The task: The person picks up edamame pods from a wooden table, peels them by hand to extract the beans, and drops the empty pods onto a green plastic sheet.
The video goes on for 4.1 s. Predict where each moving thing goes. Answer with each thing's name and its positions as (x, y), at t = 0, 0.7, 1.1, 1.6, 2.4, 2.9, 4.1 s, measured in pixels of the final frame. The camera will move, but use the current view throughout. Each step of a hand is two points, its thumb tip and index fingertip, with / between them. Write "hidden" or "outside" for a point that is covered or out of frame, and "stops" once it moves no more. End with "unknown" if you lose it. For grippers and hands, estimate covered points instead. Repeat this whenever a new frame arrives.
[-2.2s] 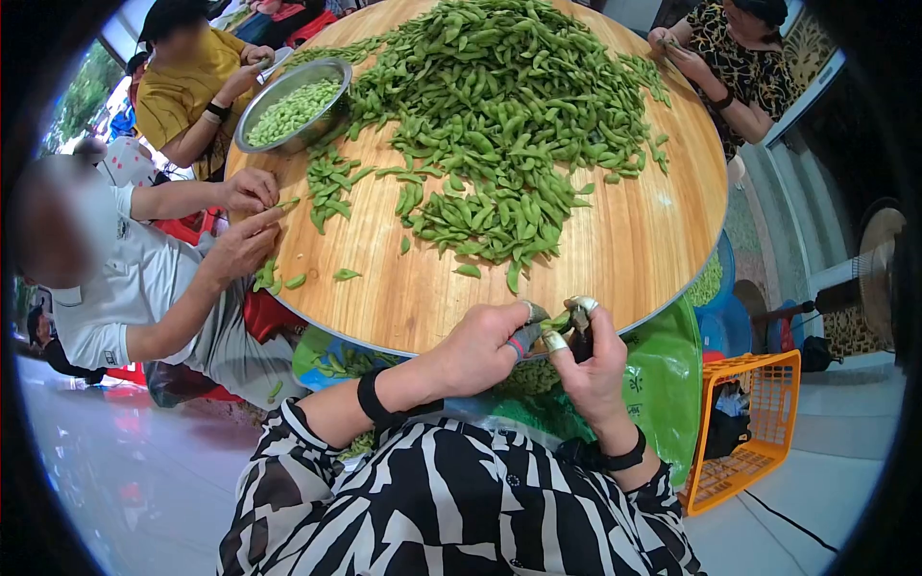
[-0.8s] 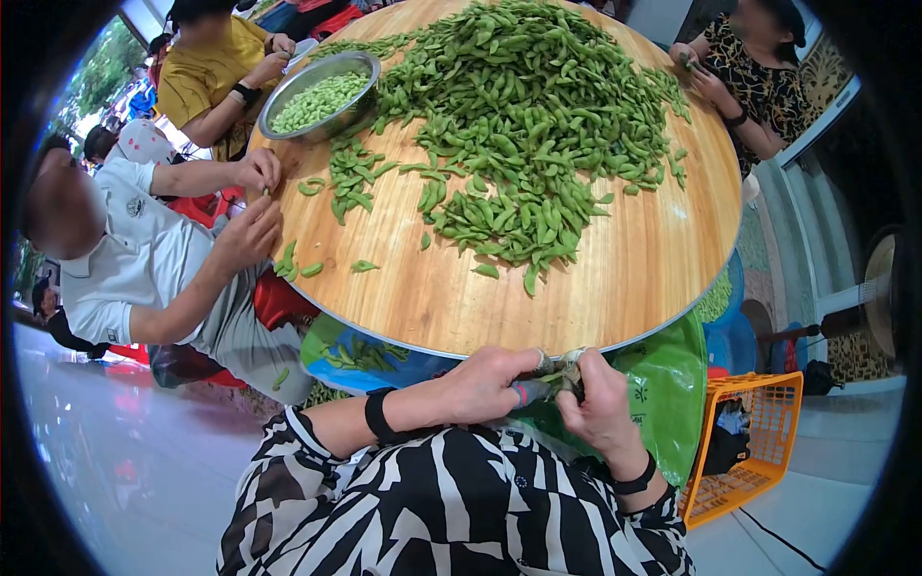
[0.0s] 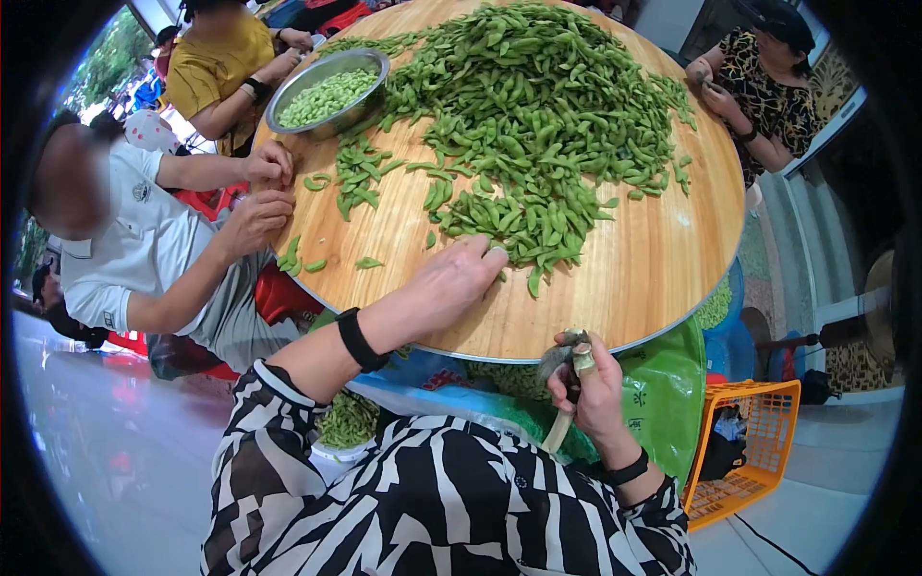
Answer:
small knife with cream handle: (569, 396) (563, 385) (566, 385) (575, 382) (581, 375) (583, 356) (569, 374)
green edamame pod: (498, 274) (547, 316) (550, 313) (555, 326) (399, 353) hidden hidden
green edamame pod: hidden hidden hidden hidden hidden (482, 236) (556, 297)
left hand: (476, 282)/(492, 266) (539, 319)/(549, 311) (535, 319)/(544, 308) (543, 317)/(550, 315) (383, 348)/(399, 334) (473, 260)/(481, 244) (540, 301)/(549, 292)
right hand: (580, 347)/(557, 340) (567, 343)/(551, 308) (570, 339)/(553, 305) (571, 347)/(557, 314) (566, 377)/(560, 357) (582, 318)/(562, 300) (569, 338)/(556, 299)

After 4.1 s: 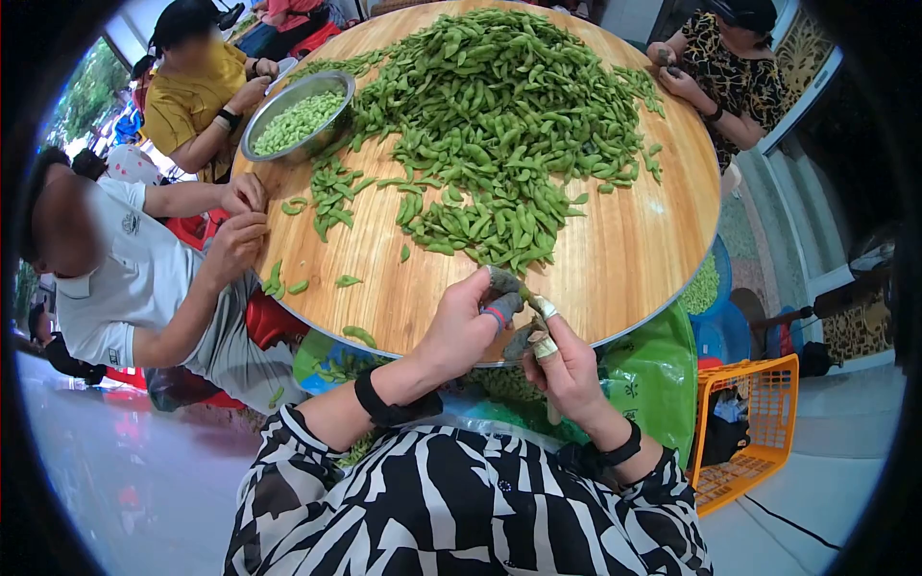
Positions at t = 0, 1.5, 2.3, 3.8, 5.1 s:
small knife with cream handle: (547, 372) (562, 393) (557, 389) (564, 380) (566, 364)
green edamame pod: (527, 297) (528, 327) (525, 312) (523, 308) (537, 353)
left hand: (512, 302)/(520, 293) (518, 339)/(515, 318) (503, 326)/(507, 311) (516, 317)/(527, 317) (524, 357)/(532, 359)
right hand: (542, 335)/(529, 299) (554, 333)/(526, 314) (547, 327)/(525, 302) (547, 342)/(531, 319) (538, 370)/(555, 358)

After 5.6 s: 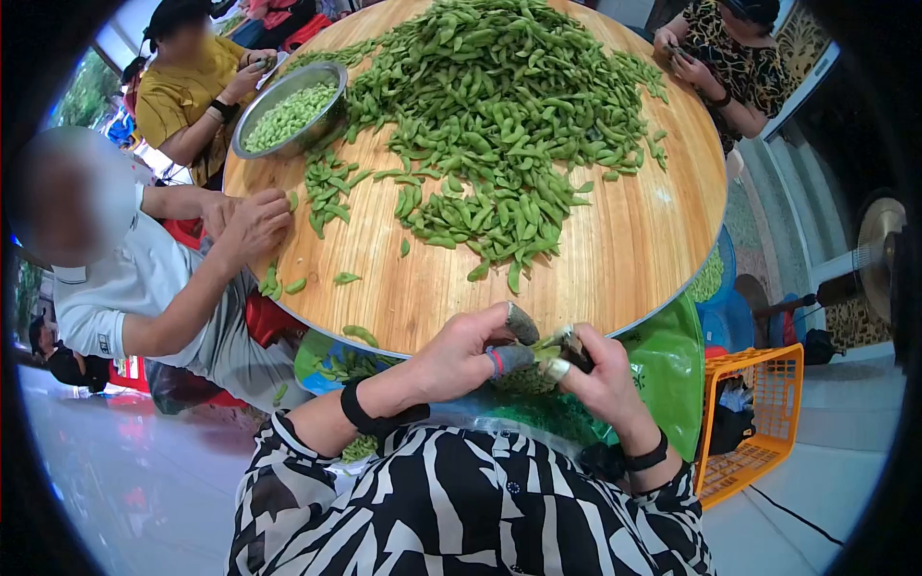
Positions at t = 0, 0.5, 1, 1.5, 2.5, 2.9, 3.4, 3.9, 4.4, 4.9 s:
small knife with cream handle: (578, 356) (572, 354) (575, 370) (570, 381) (553, 379) (571, 388) (561, 380) (557, 371) (553, 376) (564, 385)
green edamame pod: (545, 348) (539, 344) (543, 344) (546, 354) (412, 396) hidden hidden hidden hidden hidden
green edamame pod: hidden hidden hidden hidden hidden hidden (435, 235) (524, 298) (530, 304) (527, 316)
left hand: (525, 358)/(535, 334) (523, 340)/(525, 324) (519, 343)/(526, 335) (525, 347)/(533, 326) (399, 389)/(402, 372) (410, 270)/(410, 259) (434, 260)/(436, 246) (517, 294)/(522, 295) (519, 303)/(525, 294) (521, 317)/(527, 306)
right hand: (554, 366)/(559, 354) (547, 355)/(549, 344) (553, 354)/(552, 346) (542, 352)/(548, 348) (541, 388)/(543, 379) (574, 327)/(551, 326) (562, 333)/(530, 319) (557, 319)/(533, 286) (549, 328)/(527, 296) (555, 328)/(525, 305)

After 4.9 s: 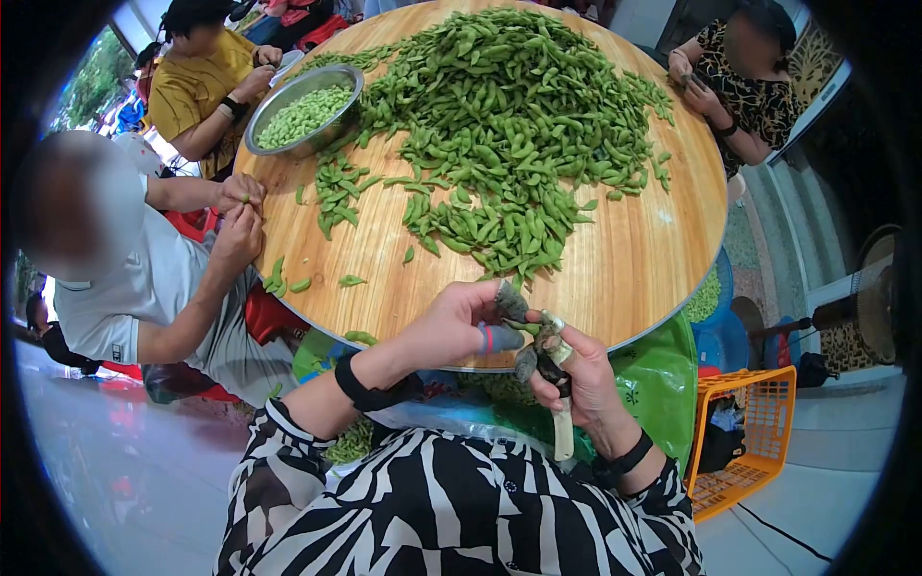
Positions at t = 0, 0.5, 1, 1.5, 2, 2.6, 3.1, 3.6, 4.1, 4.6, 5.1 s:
small knife with cream handle: (560, 396) (553, 394) (560, 347) (560, 360) (553, 380) (579, 390) (565, 403) (544, 390) (544, 392) (555, 393) (569, 366)
green edamame pod: (529, 328) (537, 337) (544, 340) (532, 351) (468, 342) hidden hidden hidden hidden hidden hidden
green edamame pod: hidden hidden hidden hidden hidden hidden (421, 231) (499, 305) (523, 320) (525, 329) (546, 350)
left hand: (523, 328)/(528, 318) (516, 350)/(504, 341) (530, 352)/(530, 361) (525, 344)/(525, 361) (453, 354)/(458, 338) (355, 315)/(356, 305) (424, 252)/(419, 235) (497, 319)/(501, 282) (516, 332)/(512, 290) (518, 336)/(512, 289) (541, 350)/(540, 320)
right hand: (555, 340)/(527, 318) (549, 346)/(523, 327) (542, 354)/(548, 332) (538, 367)/(542, 352) (539, 383)/(534, 371) (597, 334)/(572, 322) (571, 351)/(544, 342) (544, 338)/(519, 307) (545, 345)/(522, 308) (545, 348)/(523, 319) (550, 367)/(550, 335)

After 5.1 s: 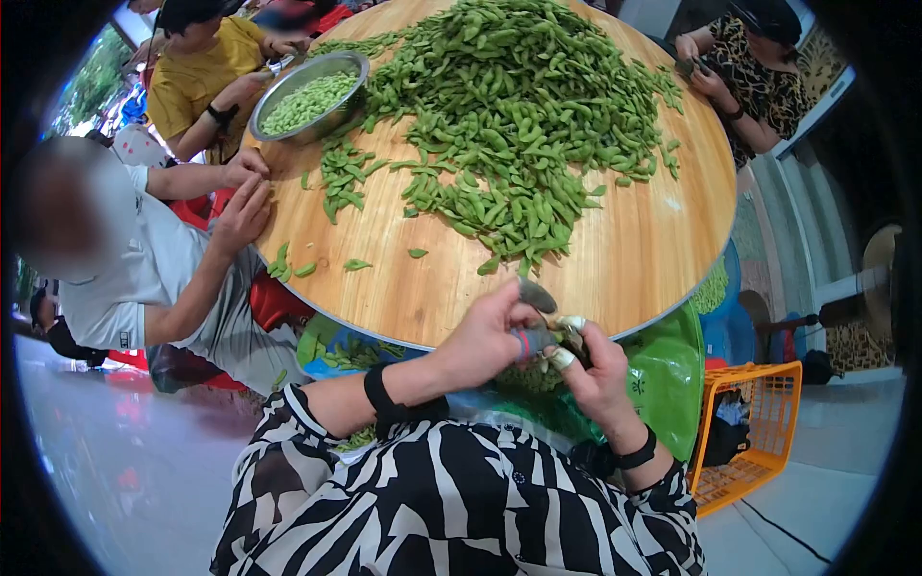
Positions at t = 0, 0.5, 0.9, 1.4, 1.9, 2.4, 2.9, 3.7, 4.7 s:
small knife with cream handle: (576, 353) (572, 361) (571, 363) (563, 360) (567, 374) (579, 357) (587, 374) (577, 375) (581, 384)
green edamame pod: hidden hidden (434, 195) (515, 261) (546, 301) (561, 331) (569, 328) (550, 313) (555, 336)
left hand: (548, 336)/(548, 305) (400, 243)/(397, 229) (428, 199)/(427, 186) (510, 265)/(512, 260) (540, 311)/(546, 298) (549, 315)/(553, 319) (557, 340)/(559, 319) (546, 327)/(556, 307) (539, 331)/(543, 294)
right hand: (556, 353)/(557, 321) (564, 332)/(549, 314) (567, 323)/(548, 305) (568, 314)/(544, 279) (567, 329)/(543, 295) (574, 343)/(565, 308) (575, 337)/(566, 327) (577, 335)/(561, 298) (571, 351)/(554, 317)

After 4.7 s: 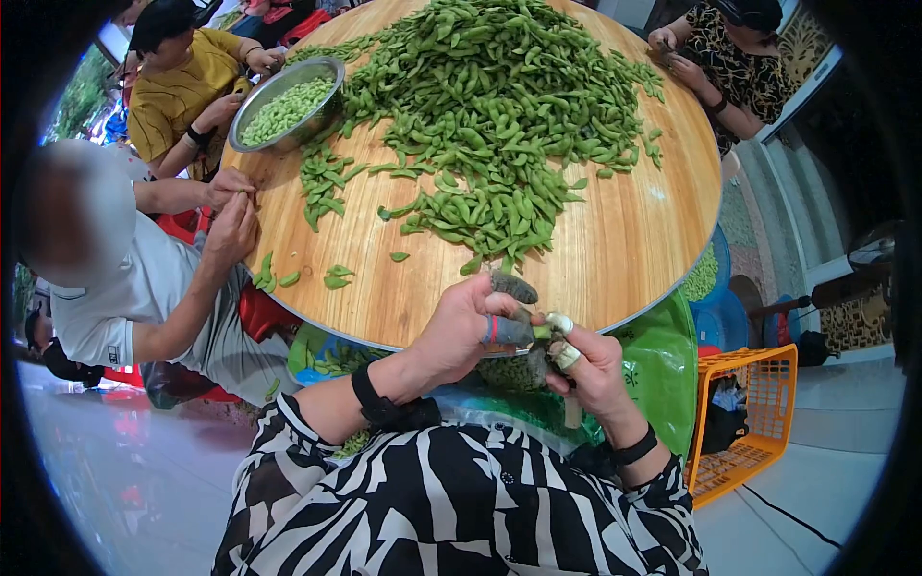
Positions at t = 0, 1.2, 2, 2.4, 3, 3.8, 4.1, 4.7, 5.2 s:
small knife with cream handle: (569, 380) (576, 369) (563, 377) (568, 377) (575, 388) (575, 376) (579, 338) (572, 356) (565, 351)
green edamame pod: hidden (441, 227) (542, 299) (547, 308) (550, 314) (547, 318) (550, 328) (541, 333) (516, 302)
left hand: (523, 328)/(526, 290) (430, 241)/(439, 233) (535, 314)/(536, 287) (541, 317)/(535, 296) (527, 320)/(539, 309) (532, 307)/(535, 317) (524, 334)/(539, 333) (530, 341)/(538, 328) (514, 321)/(522, 304)
right hand: (557, 347)/(538, 314) (571, 343)/(550, 320) (567, 320)/(537, 289) (566, 329)/(540, 298) (573, 325)/(539, 303) (563, 332)/(546, 307) (552, 332)/(567, 305) (555, 343)/(558, 337) (545, 354)/(539, 333)

